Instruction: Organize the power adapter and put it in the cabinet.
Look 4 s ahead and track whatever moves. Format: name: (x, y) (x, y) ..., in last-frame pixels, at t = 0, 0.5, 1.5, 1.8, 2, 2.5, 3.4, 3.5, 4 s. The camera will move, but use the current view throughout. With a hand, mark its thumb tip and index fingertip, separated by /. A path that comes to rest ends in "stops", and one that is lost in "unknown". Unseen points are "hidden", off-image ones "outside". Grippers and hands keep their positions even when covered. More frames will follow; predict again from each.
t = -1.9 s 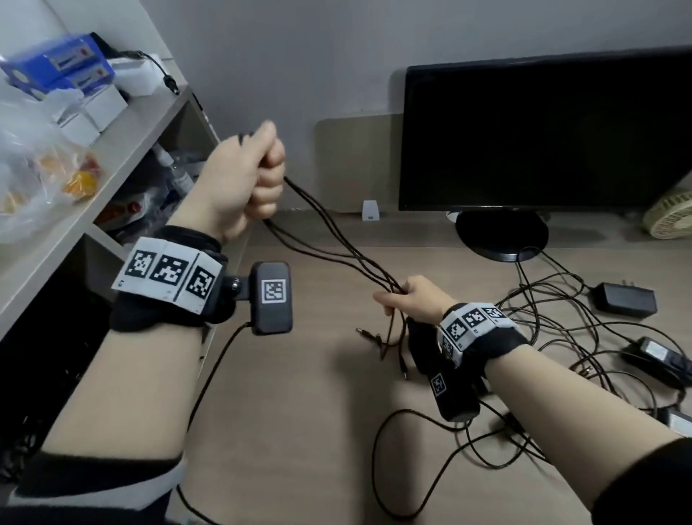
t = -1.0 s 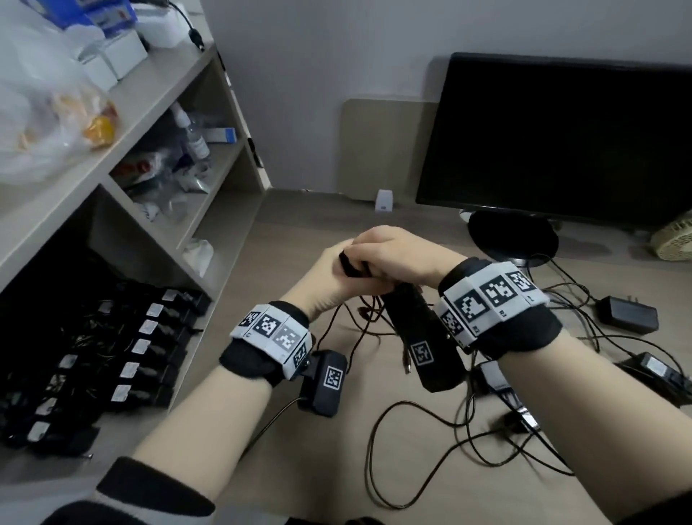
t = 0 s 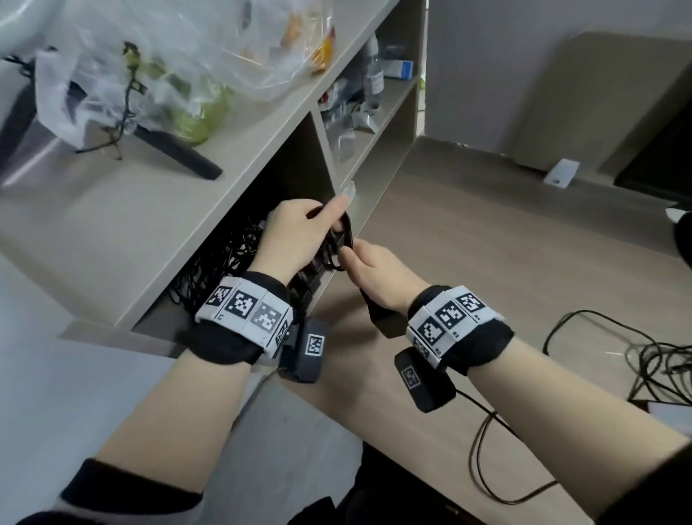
pair of black power adapters with bundled cables: (384, 316) (346, 356) (335, 345) (296, 355) (282, 345) (282, 343) (265, 314) (265, 332) (265, 332)
left hand: (344, 191)/(340, 230) (305, 258)/(291, 279) unknown
right hand: (342, 246)/(347, 267) (296, 300)/(293, 317) (349, 377)/(351, 331) (315, 381)/(313, 337) (290, 369)/(318, 329) (281, 382)/(283, 387) (307, 370)/(287, 357) (304, 366)/(293, 354) (297, 372)/(288, 352)

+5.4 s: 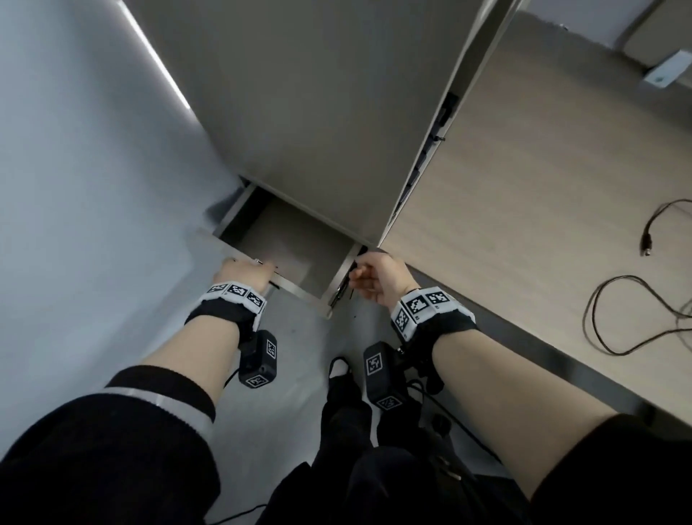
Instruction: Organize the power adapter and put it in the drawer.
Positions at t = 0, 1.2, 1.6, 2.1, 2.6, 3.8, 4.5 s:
light wooden drawer: (287, 247) (268, 287) stops
black power adapter with cable: hidden outside outside outside outside (507, 210) (167, 179)
black power adapter with cable: hidden outside outside outside outside (547, 233) (114, 213)
left hand: (275, 263)/(252, 275) (530, 267)/(508, 274) outside outside outside (426, 155)/(404, 190) (15, 68)/outside
right hand: (359, 261)/(358, 265) (550, 244)/(566, 251) outside outside outside (507, 155)/(467, 165) (197, 140)/(203, 155)

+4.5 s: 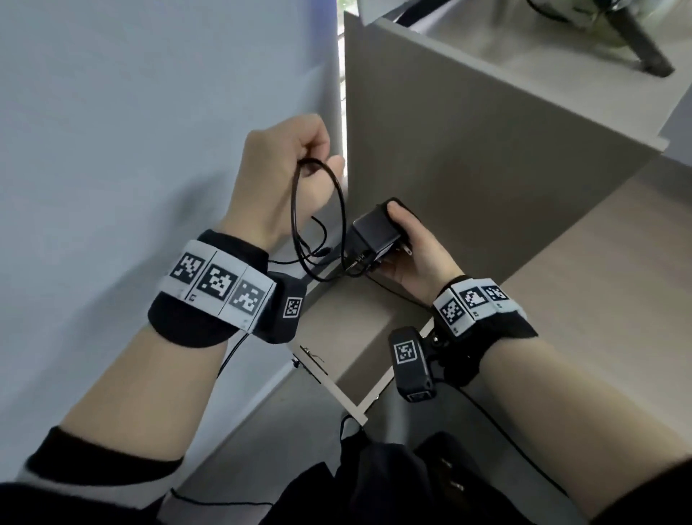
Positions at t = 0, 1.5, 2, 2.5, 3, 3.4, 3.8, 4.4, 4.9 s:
black power adapter with cable: (375, 231) (382, 287) (344, 372) (349, 377) (352, 372) (352, 372) hidden hidden hidden
black power adapter with cable: (373, 249) (388, 297) (374, 346) (361, 387) (363, 383) (363, 382) hidden hidden hidden
left hand: (331, 160)/(314, 169) (357, 263)/(367, 250) (330, 308)/(334, 309) (342, 346)/(341, 345) (334, 357)/(344, 354) (353, 333)/(359, 330) (516, 332)/(526, 333) outside outside
right hand: (383, 206)/(373, 215) (384, 307)/(369, 266) (357, 387)/(332, 356) (362, 372)/(345, 361) (374, 365)/(368, 354) (385, 343)/(378, 342) (510, 354)/(500, 331) outside outside

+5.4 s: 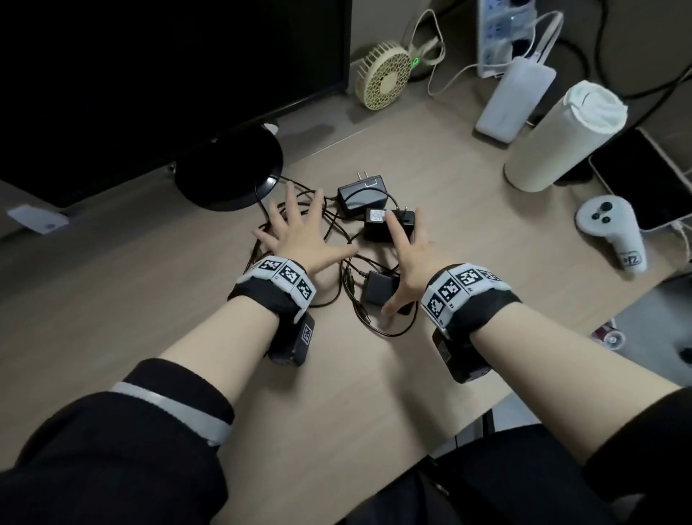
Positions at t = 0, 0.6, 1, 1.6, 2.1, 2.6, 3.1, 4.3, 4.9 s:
black power adapter with cable: (381, 289) (302, 307) (158, 468) outside outside outside outside outside hidden
black power adapter with cable: (368, 299) (315, 290) (147, 456) outside outside outside outside outside hidden
black power adapter with cable: (389, 225) (304, 250) (146, 394) (76, 500) (83, 482) stops
black power adapter with cable: (362, 195) (289, 220) (113, 369) (29, 478) stops
left hand: (360, 251)/(322, 190) (291, 274)/(270, 234) (138, 435)/(96, 401) outside outside outside outside outside unknown
right hand: (384, 321)/(387, 211) (314, 328)/(300, 238) (184, 480)/(124, 392) outside/(83, 493) outside outside outside outside outside

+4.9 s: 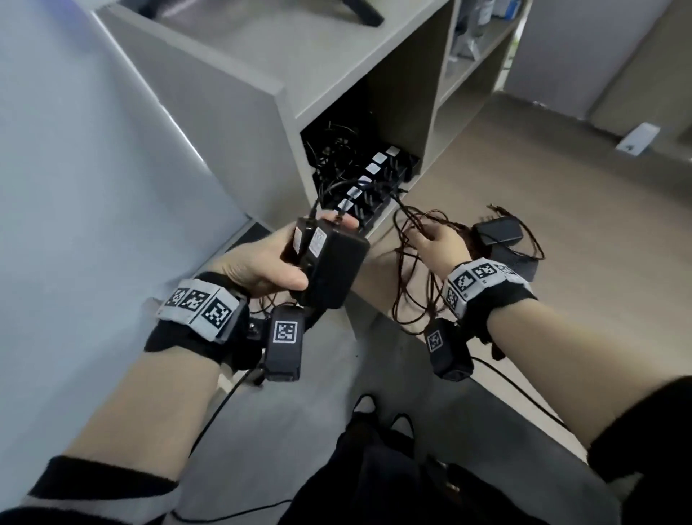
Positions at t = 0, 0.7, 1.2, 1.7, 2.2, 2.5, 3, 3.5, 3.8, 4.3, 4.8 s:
black power adapter with cable: (305, 247) (214, 276) (167, 274) (42, 253) (189, 283) (189, 269) (231, 319) (232, 327) (229, 326) hidden hidden
black power adapter with cable: (334, 263) (249, 283) (199, 288) (79, 263) (208, 291) (208, 280) (243, 330) (241, 343) (239, 340) hidden hidden
left hand: (321, 286)/(362, 231) (234, 314)/(268, 250) (188, 311)/(236, 253) (127, 288)/(106, 254) (215, 312)/(223, 277) (220, 311)/(241, 284) (226, 333)/(239, 307) (236, 322)/(239, 320) (231, 317)/(229, 318) (289, 264)/(288, 277) (462, 272)/(453, 275)
right hand: (411, 229)/(412, 236) (391, 129)/(392, 169) (252, 200)/(232, 241) (60, 186)/(66, 223) (206, 213)/(227, 235) (190, 177)/(208, 201) (271, 275)/(285, 272) (280, 276)/(303, 259) (284, 282)/(304, 262) (292, 277)/(293, 275) (491, 268)/(493, 269)

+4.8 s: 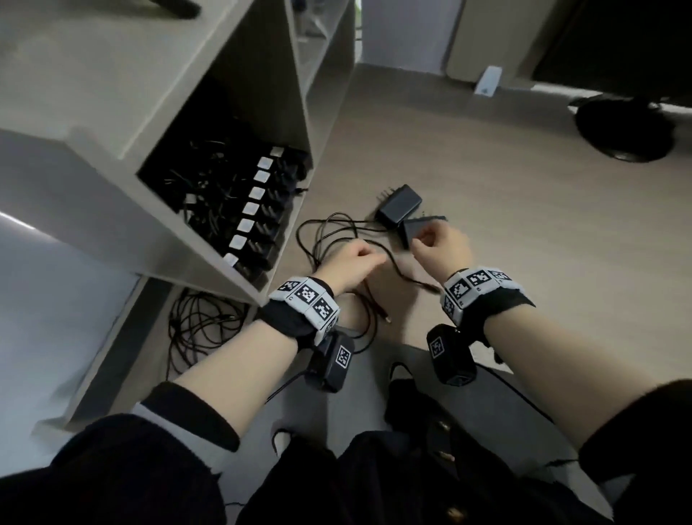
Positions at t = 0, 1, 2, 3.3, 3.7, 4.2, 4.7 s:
black power adapter with cable: (422, 229) (415, 209) (405, 223) (200, 390) (115, 353) (158, 311) (132, 347)
black power adapter with cable: (398, 206) (406, 183) (416, 189) (217, 369) (115, 331) (155, 329) (132, 360)
left hand: (386, 256)/(380, 263) (402, 200)/(390, 168) (381, 272)/(332, 232) (118, 389)/(104, 383) (22, 336)/(1, 336) (142, 277)/(152, 287) (107, 336)/(137, 357)
right hand: (411, 242)/(413, 242) (412, 223)/(422, 202) (398, 205)/(401, 208) (196, 428)/(188, 383) (73, 387)/(86, 328) (141, 350)/(137, 307) (133, 375)/(131, 330)

